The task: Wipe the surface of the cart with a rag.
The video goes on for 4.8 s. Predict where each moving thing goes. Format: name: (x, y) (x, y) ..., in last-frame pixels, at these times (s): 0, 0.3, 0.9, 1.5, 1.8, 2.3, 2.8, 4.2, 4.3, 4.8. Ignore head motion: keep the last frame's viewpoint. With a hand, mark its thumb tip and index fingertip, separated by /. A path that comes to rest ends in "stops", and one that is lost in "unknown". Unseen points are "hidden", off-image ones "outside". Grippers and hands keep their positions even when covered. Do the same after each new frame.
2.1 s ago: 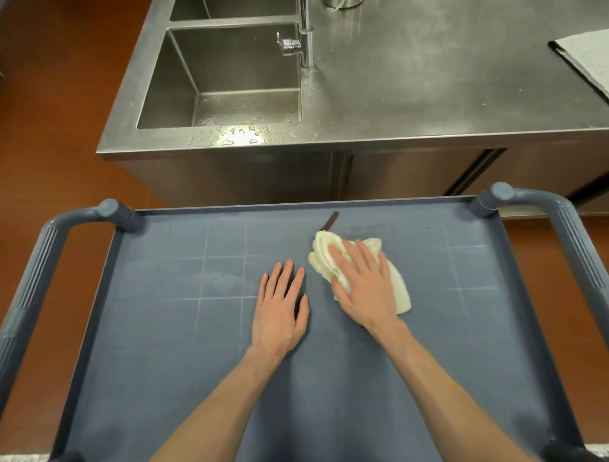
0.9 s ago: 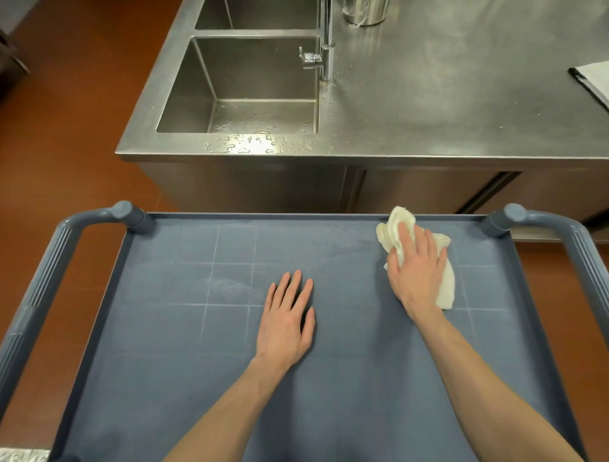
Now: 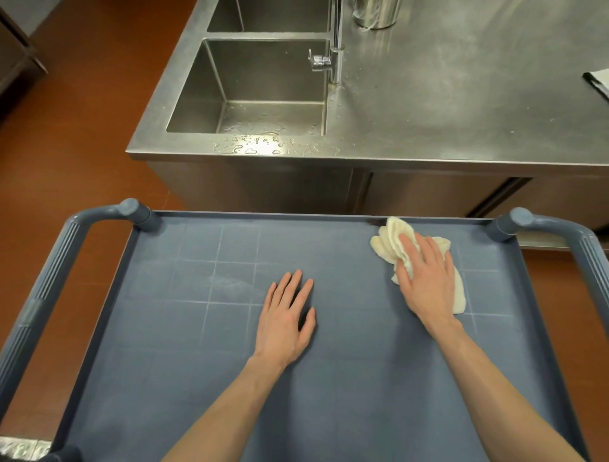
cream cloth rag: (419, 262) (488, 268) (412, 265) (285, 279) (222, 295) (239, 279) (241, 252) (260, 294) (289, 288) (365, 264)
left hand: (309, 308)/(308, 280) (309, 308)/(308, 280) (308, 308)/(307, 281) (211, 321)/(212, 297) (174, 321)/(175, 296) (140, 328)/(142, 302) (140, 329)/(139, 300) (144, 314)/(136, 290) (156, 303)/(152, 282) (214, 275)/(211, 257)
right hand: (403, 264)/(405, 239) (470, 263)/(483, 243) (393, 263)/(399, 239) (267, 285)/(265, 257) (200, 305)/(200, 275) (222, 283)/(230, 255) (224, 251)/(228, 227) (246, 304)/(245, 275) (274, 293)/(278, 267) (350, 262)/(358, 241)

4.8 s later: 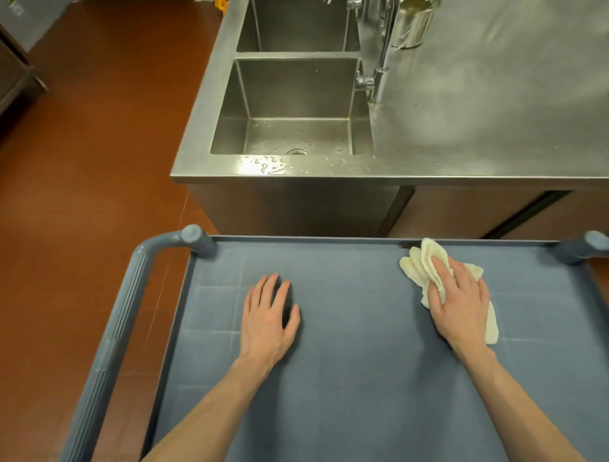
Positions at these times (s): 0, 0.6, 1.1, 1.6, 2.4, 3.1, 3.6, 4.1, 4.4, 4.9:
cream cloth rag: (450, 288) (492, 281) (370, 278) (321, 293) (241, 327) (245, 273) (253, 329) (272, 282) (306, 268) (369, 266)
left hand: (293, 306)/(284, 286) (330, 298)/(319, 277) (307, 315)/(300, 291) (225, 339)/(219, 312) (203, 337)/(186, 308) (217, 340)/(190, 307) (213, 339)/(190, 308) (222, 343)/(204, 312) (232, 337)/(216, 307) (335, 281)/(320, 261)
right hand: (436, 287)/(437, 264) (475, 278)/(474, 256) (352, 284)/(347, 257) (308, 303)/(302, 272) (227, 356)/(207, 330) (230, 288)/(219, 263) (248, 363)/(223, 345) (258, 298)/(246, 273) (297, 278)/(288, 253) (353, 280)/(346, 251)

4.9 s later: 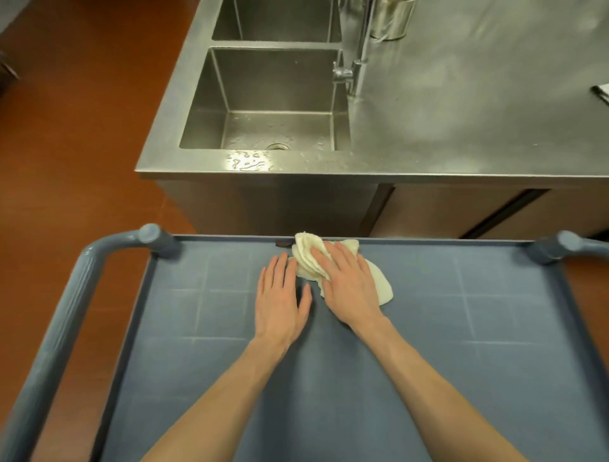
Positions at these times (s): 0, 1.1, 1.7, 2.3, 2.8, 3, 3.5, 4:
cream cloth rag: (341, 269) (359, 303) (328, 335) (240, 399) outside outside hidden hidden
left hand: (304, 285)/(290, 262) (294, 295)/(291, 271) (271, 332)/(260, 311) (177, 432)/(179, 397) outside unknown
right hand: (324, 282)/(317, 253) (349, 338)/(357, 302) (333, 331)/(329, 346) (234, 383)/(219, 384) outside unknown

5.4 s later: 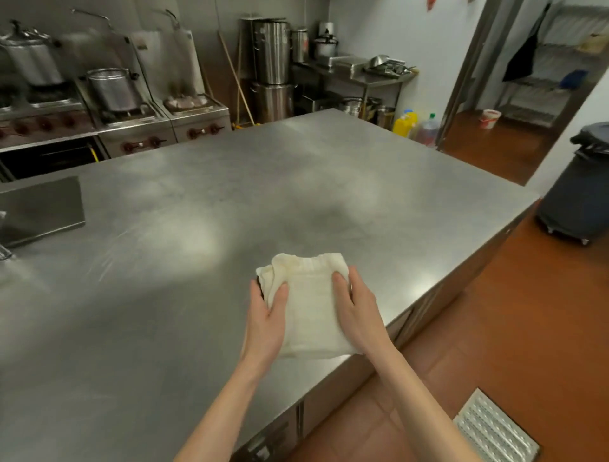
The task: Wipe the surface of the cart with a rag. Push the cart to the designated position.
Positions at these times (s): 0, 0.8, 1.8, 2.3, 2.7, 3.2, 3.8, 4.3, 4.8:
cream cloth rag: (308, 305) (284, 289) (295, 302) stops
left hand: (284, 284)/(279, 274) (265, 279)/(260, 274) (254, 290)/(243, 290) (210, 252)/(203, 240) (116, 246)/(96, 232) outside unknown
right hand: (338, 274)/(336, 290) (299, 258)/(300, 259) (311, 261)/(306, 265) (307, 201)/(288, 196) (244, 165)/(206, 169) outside unknown

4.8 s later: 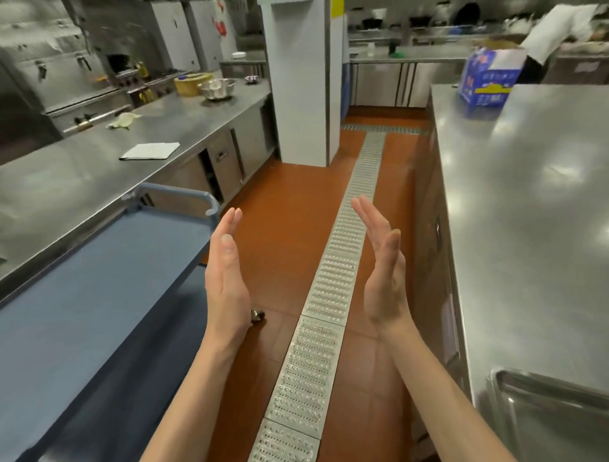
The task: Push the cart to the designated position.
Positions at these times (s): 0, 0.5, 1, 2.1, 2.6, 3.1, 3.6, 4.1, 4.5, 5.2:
blue-gray plastic utility cart: (76, 319) (76, 319) (76, 319) (76, 319) (76, 319) (76, 319) (76, 319) (76, 319) (98, 305) (68, 332)
left hand: (224, 238)/(234, 210) (233, 154)/(237, 140) (231, 119)/(232, 111) (181, 87)/(173, 82) (140, 88)/(129, 86) (124, 90)/(107, 92) (142, 107)/(128, 113) (167, 167)/(165, 181) (182, 195)/(197, 197) (161, 213)/(182, 209)
right hand: (394, 228)/(359, 200) (335, 125)/(319, 121) (306, 92)/(294, 93) (226, 60)/(210, 65) (179, 62)/(159, 69) (134, 68)/(110, 79) (116, 82)/(98, 92) (132, 152)/(121, 162) (151, 187)/(152, 193) (130, 206)/(132, 198)

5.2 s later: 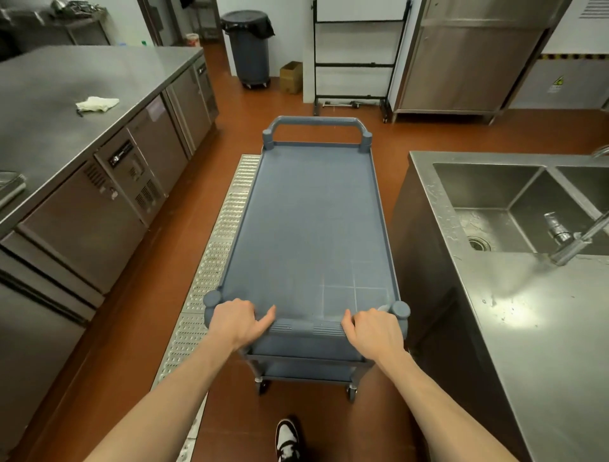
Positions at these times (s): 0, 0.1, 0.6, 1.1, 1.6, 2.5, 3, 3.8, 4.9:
blue-gray plastic utility cart: (312, 217) (312, 209) (307, 173) (309, 141) (314, 113) (308, 80) (306, 66) (302, 48) (282, 34)
left hand: (273, 307)/(243, 329) (275, 295)/(246, 314) (277, 239)/(252, 254) (285, 191)/(264, 204) (295, 149)/(277, 164) (297, 104)/(284, 118) (301, 88)/(289, 97) (302, 65)/(293, 80) (289, 46)/(283, 59)
right hand: (350, 317)/(369, 341) (346, 298)/(364, 322) (337, 238)/(350, 258) (336, 194)/(348, 209) (338, 153)/(348, 164) (329, 108)/(337, 117) (329, 89)/(337, 96) (325, 64)/(332, 70) (306, 46)/(312, 52)

